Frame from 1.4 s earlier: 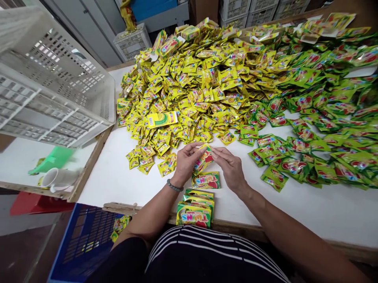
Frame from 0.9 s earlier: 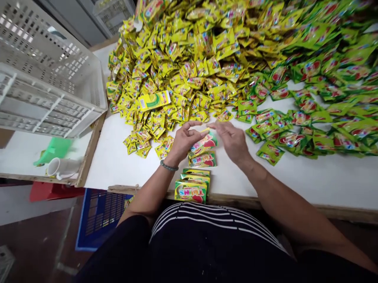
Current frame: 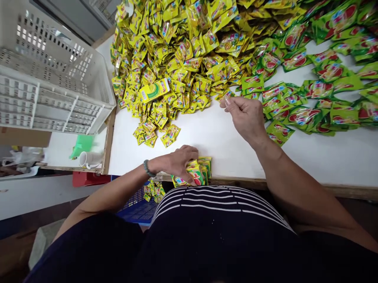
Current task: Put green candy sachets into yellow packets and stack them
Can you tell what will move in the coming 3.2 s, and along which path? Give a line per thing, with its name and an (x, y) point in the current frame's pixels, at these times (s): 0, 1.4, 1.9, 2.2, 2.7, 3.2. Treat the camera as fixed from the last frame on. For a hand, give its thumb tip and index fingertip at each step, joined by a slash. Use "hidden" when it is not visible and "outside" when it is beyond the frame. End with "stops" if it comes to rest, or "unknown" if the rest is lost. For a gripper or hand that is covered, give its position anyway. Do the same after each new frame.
stack of yellow candy packets: (193, 173) (162, 155) (155, 189) (152, 193) (137, 205) hidden
yellow-green candy packet: hidden (191, 181) (188, 184) (148, 186) (129, 203) hidden
left hand: (193, 186)/(198, 165) (162, 163)/(166, 146) (138, 203)/(146, 188) (137, 201)/(143, 181) (118, 217)/(127, 205) unknown
right hand: (225, 97)/(219, 107) (193, 162)/(191, 157) (188, 186)/(189, 179) (146, 176)/(147, 172) (111, 193)/(116, 189) (159, 148)/(157, 141)

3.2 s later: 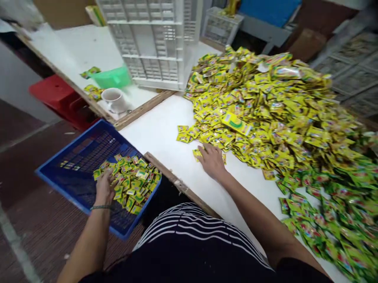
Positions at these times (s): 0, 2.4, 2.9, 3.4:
right hand: (198, 155)/(198, 147) (247, 91)/(247, 92) (296, 61)/(303, 62) unknown

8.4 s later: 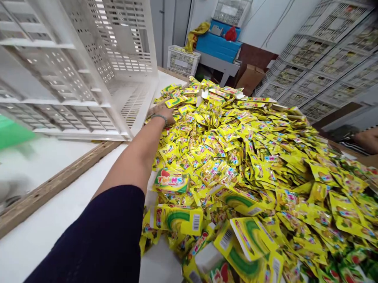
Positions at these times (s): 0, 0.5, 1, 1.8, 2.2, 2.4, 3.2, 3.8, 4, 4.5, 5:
yellow candy packet: (175, 102) (173, 109) (259, 107) outside outside outside outside outside hidden outside outside
left hand: (174, 125)/(172, 113) (173, 117)/(170, 110) (263, 136)/(256, 122) outside outside outside outside unknown

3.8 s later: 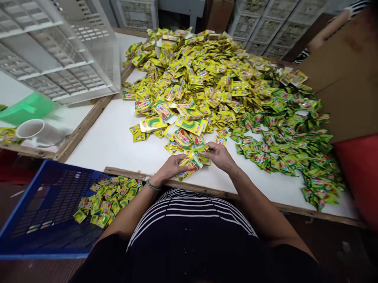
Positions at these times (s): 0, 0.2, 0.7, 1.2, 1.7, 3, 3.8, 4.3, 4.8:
yellow candy packet: (189, 165) (198, 165) (207, 158) (198, 160) (196, 164) (196, 162) (197, 167) (196, 166) hidden
green candy sachet: (202, 149) (210, 156) (214, 152) hidden hidden hidden hidden hidden hidden
yellow candy sachet: hidden hidden hidden (229, 132) (209, 152) hidden hidden hidden hidden
left hand: (195, 168)/(194, 164) (206, 166)/(203, 163) (215, 156)/(209, 146) (205, 154)/(199, 143) (205, 160)/(202, 153) (202, 155)/(195, 148) (201, 161)/(195, 152) (201, 157)/(195, 151) (122, 173)/(111, 170)
right hand: (198, 154)/(199, 153) (206, 158)/(206, 157) (219, 139)/(214, 135) (223, 129)/(232, 134) (209, 152)/(215, 154) (205, 157)/(201, 157) (202, 157)/(200, 155) (200, 163)/(196, 154) (234, 130)/(241, 126)

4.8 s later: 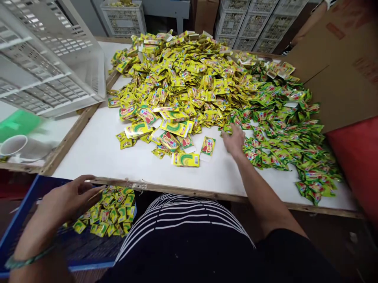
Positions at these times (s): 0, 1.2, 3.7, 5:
yellow candy packet: (186, 160) (185, 162) (188, 167) (184, 173)
yellow candy sachet: (159, 152) (148, 158) hidden hidden
left hand: (103, 185)/(93, 183) (151, 161)/(144, 159) (191, 167)/(188, 164) (193, 170)/(192, 162)
right hand: (221, 130)/(228, 125) (185, 163)/(186, 163) (200, 152)/(203, 151) (191, 164)/(188, 165)

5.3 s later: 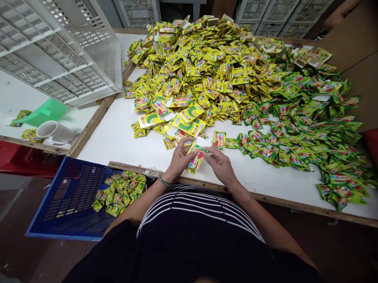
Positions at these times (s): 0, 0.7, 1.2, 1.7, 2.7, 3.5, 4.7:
yellow candy packet: (196, 158) (197, 161) (196, 160) (194, 159) (201, 171) hidden hidden
yellow candy packet: (219, 140) (219, 140) (219, 140) (219, 140) hidden (194, 157) (189, 153)
left hand: (202, 152)/(196, 142) (203, 154)/(194, 145) (200, 153)/(194, 146) (195, 148)/(192, 142) (196, 172)/(203, 156) (196, 159)/(191, 151) (192, 151)/(185, 142)
right hand: (206, 154)/(204, 151) (203, 153)/(200, 151) (205, 155)/(201, 151) (199, 157)/(199, 143) (209, 171)/(202, 164) (200, 136)/(195, 126) (204, 126)/(199, 126)

